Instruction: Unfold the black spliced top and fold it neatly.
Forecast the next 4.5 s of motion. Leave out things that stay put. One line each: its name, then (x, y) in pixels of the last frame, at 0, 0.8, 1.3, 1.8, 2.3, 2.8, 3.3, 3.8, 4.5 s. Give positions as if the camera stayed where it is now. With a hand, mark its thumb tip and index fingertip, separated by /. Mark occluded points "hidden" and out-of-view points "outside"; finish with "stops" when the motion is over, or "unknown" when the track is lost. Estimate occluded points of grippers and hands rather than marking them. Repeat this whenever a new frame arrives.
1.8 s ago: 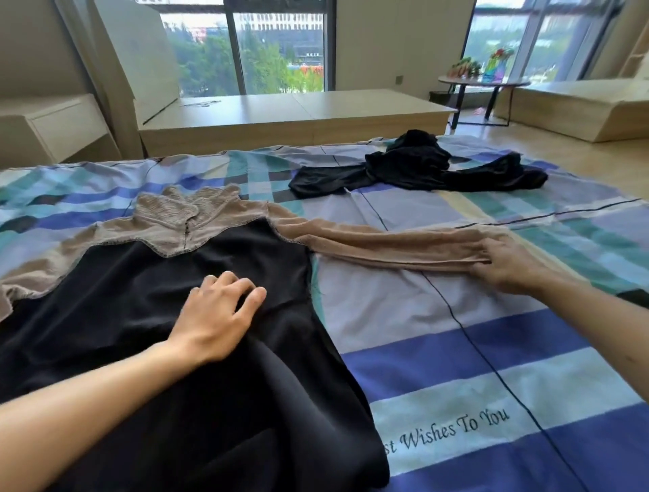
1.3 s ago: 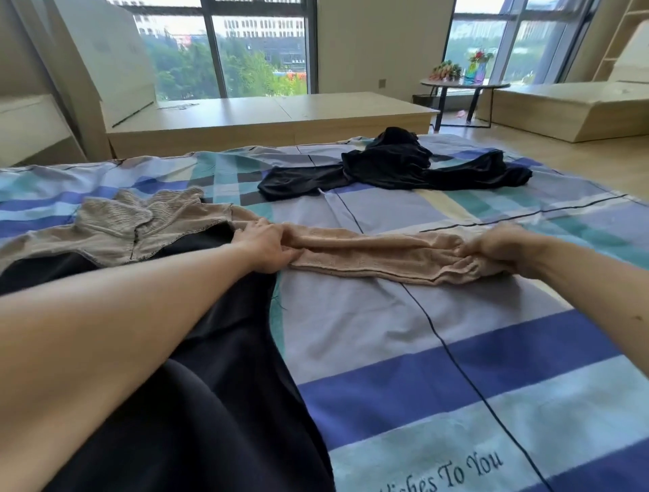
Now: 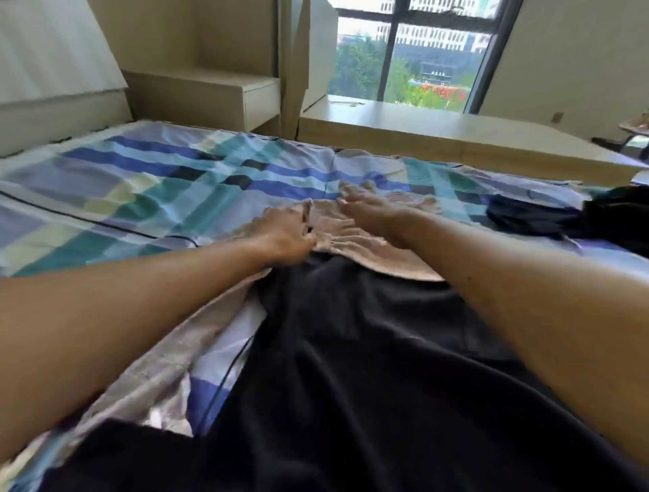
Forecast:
black and beige spliced top: (355, 345) (344, 333) (357, 375) (374, 357) (406, 341) (398, 341) (397, 326) (400, 328) (426, 435)
left hand: (316, 229)/(307, 215) (178, 278)/(162, 294) (228, 196)/(249, 245) (256, 287)/(259, 268) (330, 161)/(331, 156) (383, 252)/(361, 216) (359, 231)/(350, 209) (366, 244)/(353, 224) (383, 166)/(376, 159)
right hand: (342, 203)/(344, 201) (159, 409)/(99, 388) (282, 211)/(291, 205) (393, 194)/(393, 186) (505, 221)/(517, 215) (455, 236)/(469, 209) (441, 259)/(470, 208) (441, 259)/(447, 250) (608, 235)/(586, 222)

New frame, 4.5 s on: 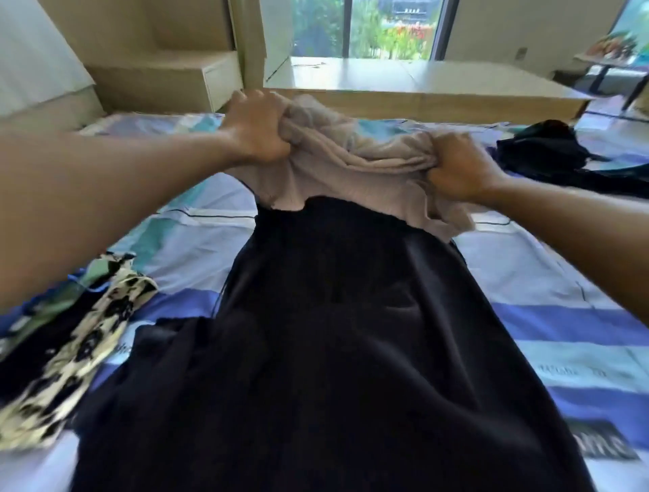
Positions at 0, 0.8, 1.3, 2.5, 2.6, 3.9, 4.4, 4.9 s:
black and beige spliced top: (340, 294) (361, 436) (354, 354) (359, 304) (357, 306) (373, 361) (378, 350) (382, 376)
left hand: (292, 143)/(292, 137) outside (297, 297)/(265, 295) (216, 329)/(217, 310) (194, 311)/(190, 298) outside/(207, 456) (281, 437)/(313, 382) (241, 477)/(281, 402)
right hand: (430, 167)/(424, 161) (497, 408)/(507, 425) (422, 275)/(440, 284) (452, 391)/(432, 362) (496, 363)/(476, 338) outside/(603, 446) (466, 460)/(436, 373) (542, 444)/(488, 423)

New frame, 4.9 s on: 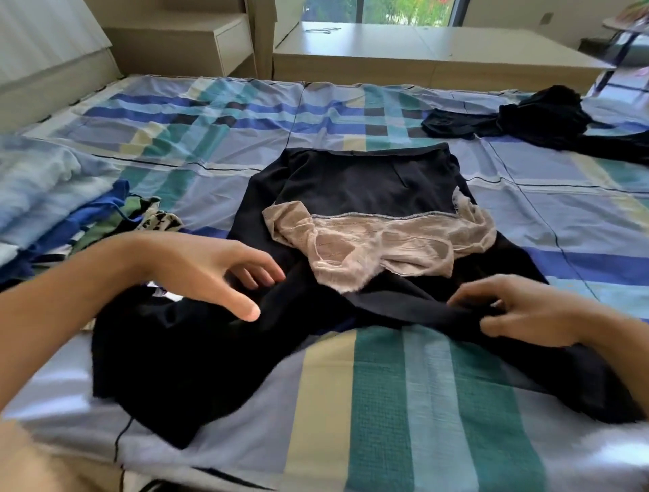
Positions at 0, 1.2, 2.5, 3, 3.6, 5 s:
black and beige spliced top: (365, 274) (364, 265) (358, 278) (349, 277) (353, 212) (367, 252)
left hand: (256, 325)/(286, 290) (311, 245)/(338, 205) (316, 261)/(319, 239) (298, 196)/(312, 156) (291, 105)/(283, 99) (320, 234)/(300, 205)
right hand: (487, 329)/(448, 316) (426, 246)/(417, 203) (399, 250)/(400, 218) (420, 192)/(420, 157) (448, 122)/(452, 113) (452, 226)/(481, 207)

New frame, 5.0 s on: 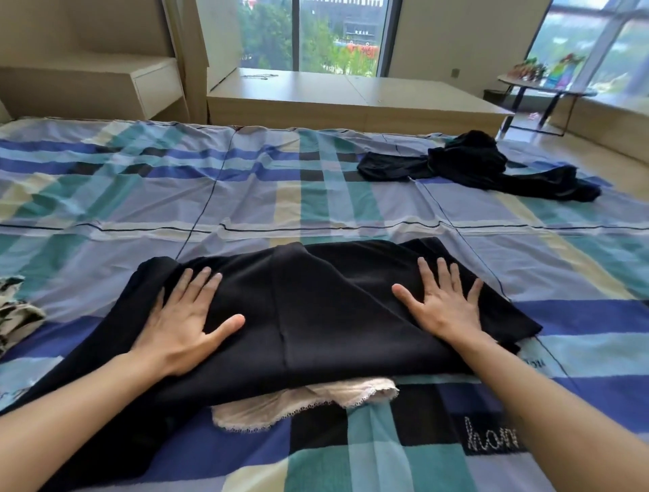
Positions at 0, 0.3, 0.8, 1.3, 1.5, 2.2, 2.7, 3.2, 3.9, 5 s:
black and beige spliced top: (304, 325) (341, 318) (279, 309) (183, 343) (202, 335) (216, 344) (264, 412) (264, 411) (104, 429) (117, 446)
left hand: (239, 315)/(220, 272) (338, 300)/(323, 252) (332, 328)/(310, 294) (64, 205)/(138, 253) (128, 323)/(97, 317) (154, 337)/(125, 336) (191, 403)/(154, 364) (235, 413)/(207, 344) (49, 295)/(63, 294) (169, 325)/(158, 283)
right hand: (396, 284)/(424, 258) (406, 288)/(465, 256) (414, 269)/(413, 270) (79, 229)/(102, 232) (149, 251)/(167, 235) (274, 314)/(282, 315) (341, 380)/(343, 359) (337, 397)/(341, 350) outside/(75, 417) (101, 479)/(163, 379)

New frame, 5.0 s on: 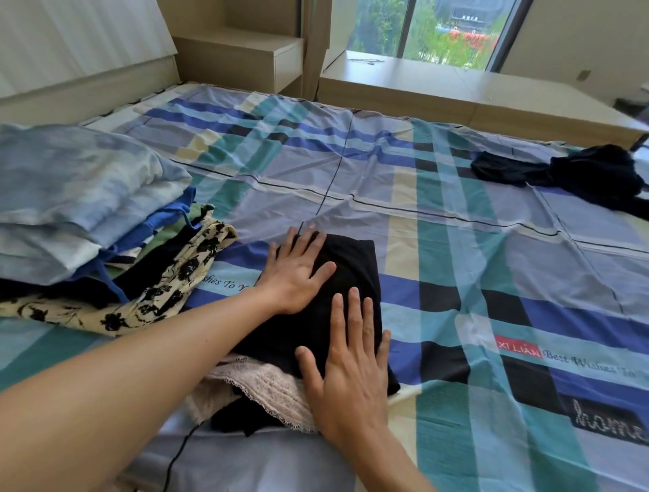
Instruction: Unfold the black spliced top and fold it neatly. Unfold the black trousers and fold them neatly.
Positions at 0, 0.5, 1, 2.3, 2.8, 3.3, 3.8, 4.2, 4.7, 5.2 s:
black and beige spliced top: (309, 330) (312, 324) (335, 319) (35, 193) (59, 195) stops
left hand: (330, 261)/(320, 229) (312, 293)/(298, 306) (333, 285)/(339, 289) outside (26, 149)/(21, 119) (33, 106)/(37, 88) (344, 157)/(334, 138) (534, 219)/(523, 197) (502, 225)/(493, 212) (488, 222)/(481, 219)
right hand: (302, 346)/(338, 295) (345, 308)/(380, 278) (367, 304)/(371, 276) outside/(11, 105) (16, 198)/(79, 135) (32, 128)/(90, 83) (378, 158)/(410, 124) (542, 233)/(563, 212) (521, 215)/(534, 200) (489, 190)/(488, 182)

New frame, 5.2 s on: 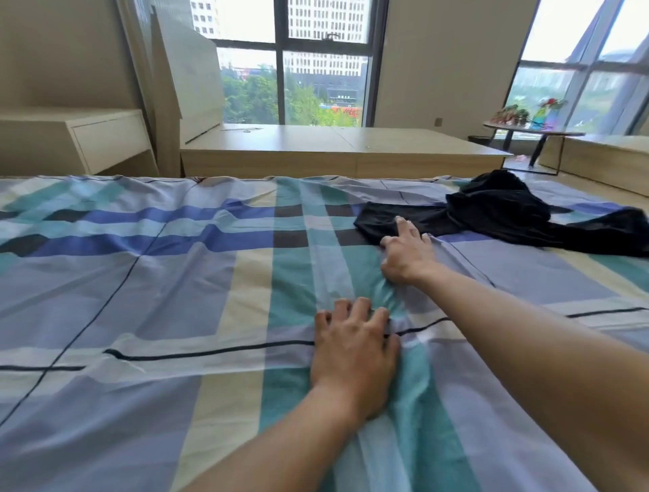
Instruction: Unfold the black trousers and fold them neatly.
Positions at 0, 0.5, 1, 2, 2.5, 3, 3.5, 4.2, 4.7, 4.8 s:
black trousers: (502, 213) (484, 227) (534, 332) outside outside outside (207, 398) outside outside (200, 151)
left hand: (396, 330)/(385, 320) (386, 363)/(329, 283) unknown
right hand: (386, 257)/(383, 244) (402, 365)/(357, 340) unknown

